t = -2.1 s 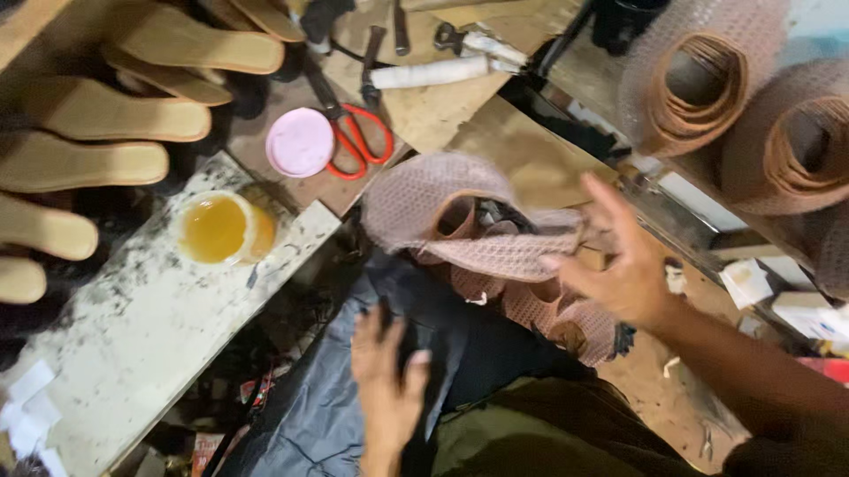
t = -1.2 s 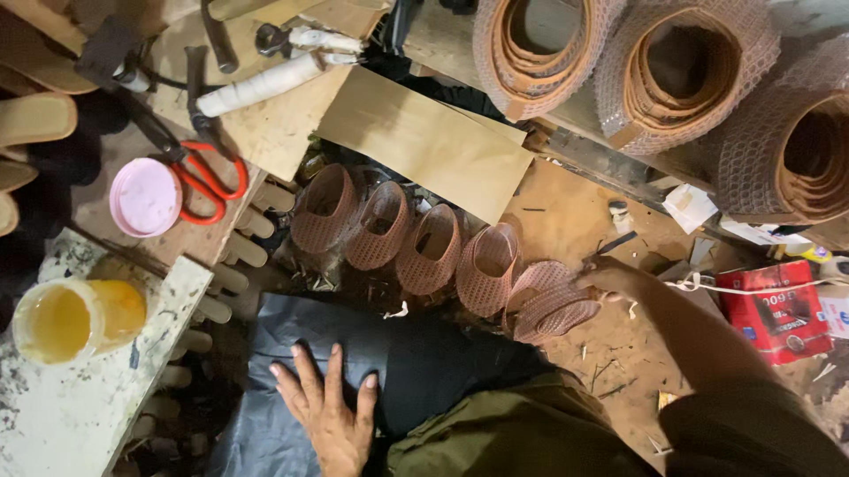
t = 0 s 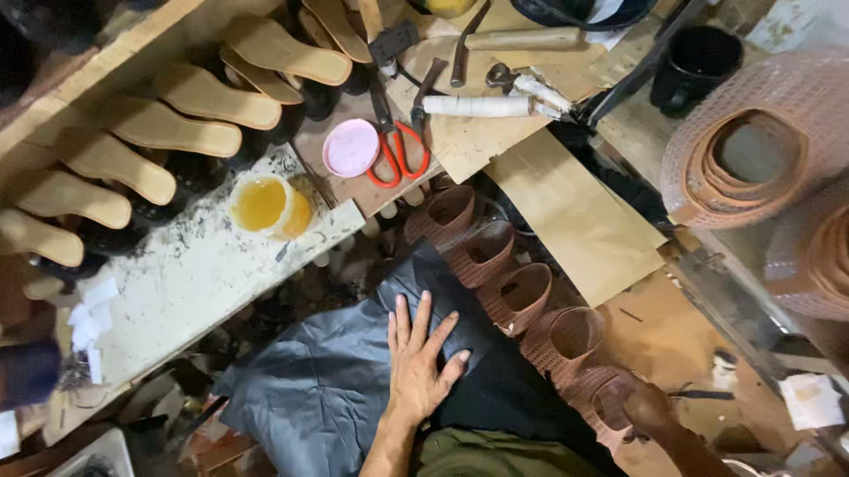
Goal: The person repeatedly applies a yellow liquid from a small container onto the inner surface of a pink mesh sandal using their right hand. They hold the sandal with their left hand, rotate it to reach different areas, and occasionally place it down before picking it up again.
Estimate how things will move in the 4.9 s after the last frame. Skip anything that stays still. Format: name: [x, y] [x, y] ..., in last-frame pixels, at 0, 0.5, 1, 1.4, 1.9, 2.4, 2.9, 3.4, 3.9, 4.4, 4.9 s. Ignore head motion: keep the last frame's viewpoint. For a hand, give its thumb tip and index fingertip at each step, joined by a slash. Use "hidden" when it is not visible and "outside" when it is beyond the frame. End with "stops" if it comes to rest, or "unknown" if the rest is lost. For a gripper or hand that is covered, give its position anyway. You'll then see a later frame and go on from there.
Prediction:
pink mesh sandal upper: [600, 401] [619, 408] stops
nested stack of pink mesh sandal uppers: [749, 143] [749, 143] [749, 143] [823, 147] [819, 199] [373, 363] [372, 364] [310, 378] [325, 377] [95, 356] [112, 317]
left hand: [464, 355]/[452, 315] [438, 378]/[424, 340] [423, 386]/[405, 351] [426, 383]/[407, 347] [431, 381]/[412, 346] [441, 473]/[408, 390] [413, 456]/[396, 422] outside/[340, 441] outside/[336, 433] [193, 417]/[168, 399] [126, 388]/[92, 385]
right hand: [598, 377]/[592, 343] [603, 336]/[608, 296] [679, 216]/[749, 133] [740, 211]/outside [705, 309]/[804, 301] [445, 442]/[413, 431] [450, 348]/[448, 297] [419, 349]/[409, 306] [390, 372]/[382, 313] [412, 340]/[400, 301] [420, 368]/[410, 331]

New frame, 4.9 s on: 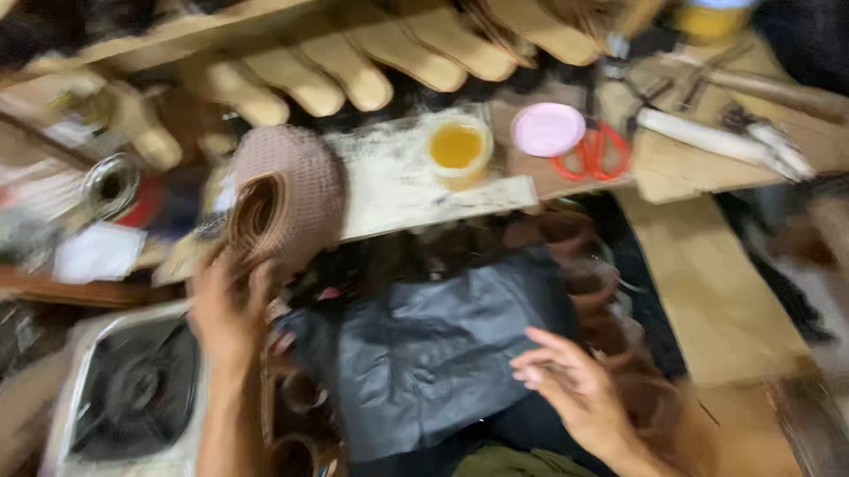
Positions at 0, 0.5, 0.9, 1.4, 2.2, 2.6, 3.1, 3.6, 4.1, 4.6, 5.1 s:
pink mesh sandal upper with tan tab: hidden [190, 327] [388, 371] [356, 390] [399, 393] [415, 399] [402, 401] [390, 399] [391, 398] [403, 403] [414, 398]
left hand: [267, 269]/[245, 253] [308, 373]/[298, 349] [435, 389]/[436, 372] [393, 348]/[395, 354] [394, 355]/[399, 342] [423, 359]/[432, 341] [401, 353]/[414, 336] [398, 367]/[418, 361] [400, 365]/[412, 346] [425, 378]/[430, 334] [423, 356]/[430, 344]
right hand: [535, 376]/[531, 336] [517, 386]/[510, 355] [473, 349]/[468, 298] [442, 341]/[425, 287] [459, 222]/[466, 218] [465, 360]/[434, 337] [473, 354]/[447, 358] [453, 191]/[449, 148] [462, 257]/[455, 249] [473, 336]/[439, 334] [468, 343]/[438, 345]

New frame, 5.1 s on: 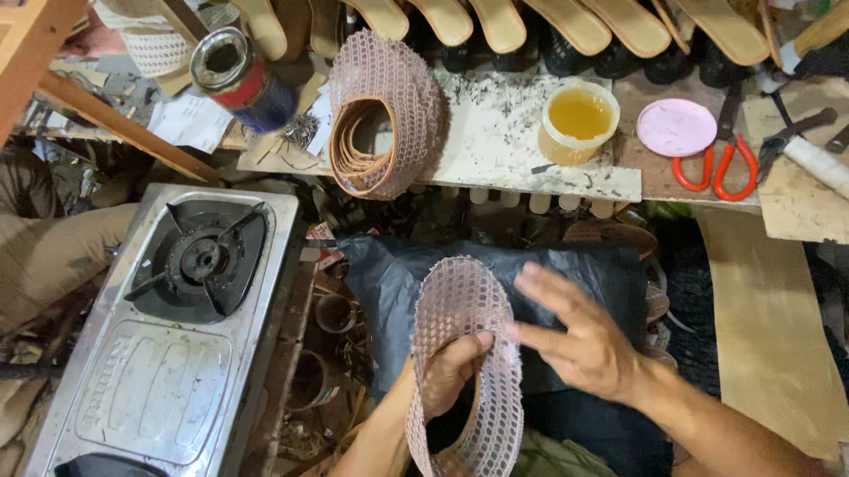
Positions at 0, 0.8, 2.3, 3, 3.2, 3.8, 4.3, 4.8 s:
pink mesh sandal upper with tan tab: [464, 368] [415, 364] [443, 328] [443, 351] [416, 348] [451, 324] [462, 338] [453, 331]
left hand: [485, 332]/[492, 323] [422, 340]/[416, 336] [463, 295]/[465, 311] [439, 335]/[445, 346] [422, 335]/[430, 340] [481, 325]/[495, 325] [472, 330]/[485, 325] [451, 310]/[461, 306]
right hand: [538, 335]/[512, 327] [566, 154]/[584, 116] [528, 349]/[510, 331] [561, 158]/[580, 113] [572, 151]/[587, 120] [529, 347]/[503, 325] [533, 358]/[506, 354] [510, 372]/[504, 311]

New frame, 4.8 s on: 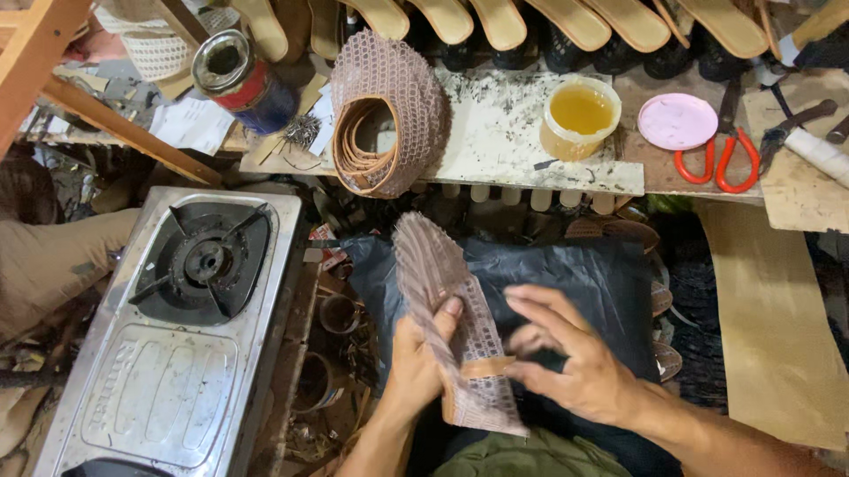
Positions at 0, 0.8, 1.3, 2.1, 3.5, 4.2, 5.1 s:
pink mesh sandal upper with tan tab: [458, 329] [369, 360] [448, 368] [398, 376] [447, 367] [468, 375] [405, 355]
left hand: [456, 307]/[465, 303] [419, 338]/[428, 336] [474, 331]/[463, 286] [468, 328]/[477, 325] [460, 294]/[482, 292] [468, 310]/[474, 290] [413, 301]/[417, 289]
right hand: [516, 368]/[509, 307] [571, 148]/[588, 120] [531, 346]/[500, 331] [540, 350]/[520, 345] [526, 340]/[508, 306] [532, 340]/[511, 334] [566, 148]/[584, 111]

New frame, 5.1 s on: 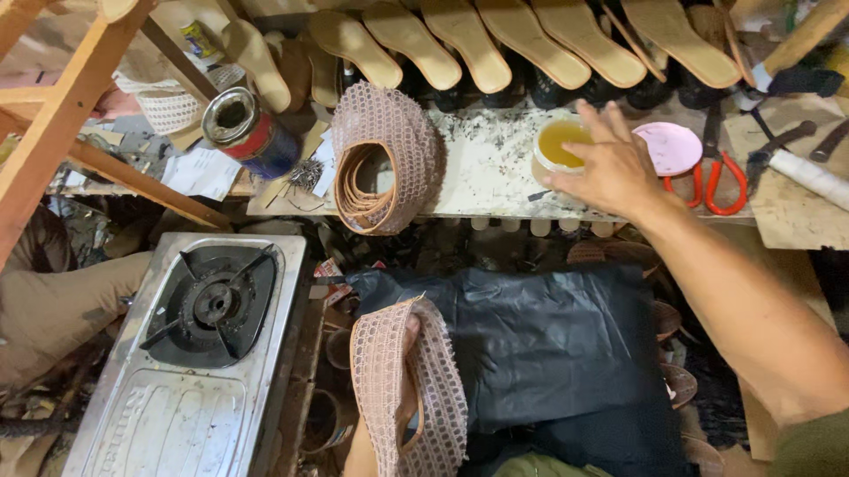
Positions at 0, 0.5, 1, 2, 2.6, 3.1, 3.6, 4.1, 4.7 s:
pink mesh sandal upper with tan tab: [409, 390] [451, 391] [462, 407] [429, 390] [450, 385] [450, 407] [447, 400] [432, 398] [442, 403]
left hand: [414, 333]/[418, 321] [449, 320]/[446, 306] [451, 327]/[470, 314] [446, 355]/[460, 345] [472, 346]/[490, 340] [480, 357]/[497, 350] [466, 346]/[487, 337] [454, 341]/[473, 334] [469, 373]/[490, 381]
right hand: [554, 179]/[568, 143] [521, 360]/[501, 331] [535, 360]/[510, 354] [552, 185]/[566, 145] [531, 372]/[511, 346] [553, 384]/[527, 377] [539, 382]/[519, 379] [536, 380]/[514, 371] [547, 207]/[557, 174]

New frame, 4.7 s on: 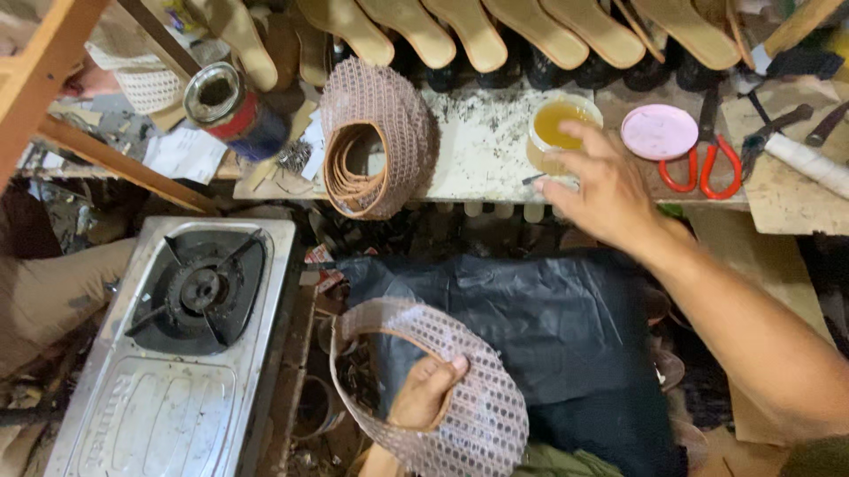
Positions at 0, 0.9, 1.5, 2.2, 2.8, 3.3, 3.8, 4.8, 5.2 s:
pink mesh sandal upper with tan tab: [431, 388] [449, 394] [430, 403] [422, 403] [406, 403] [444, 415] [435, 415] [396, 402] [409, 399]
left hand: [459, 359]/[480, 367] [486, 373]/[511, 373] [472, 369]/[496, 375] [474, 383]/[495, 375] [462, 384]/[482, 370] [502, 413]/[521, 391] [492, 404]/[512, 382] [442, 367]/[449, 347] [457, 358]/[469, 334]
right hand: [539, 191]/[549, 157] [542, 370]/[511, 354] [545, 385]/[524, 386] [533, 301]/[523, 262] [563, 186]/[576, 179] [544, 378]/[517, 367] [558, 385]/[535, 381] [555, 166]/[567, 130] [531, 349]/[513, 326]

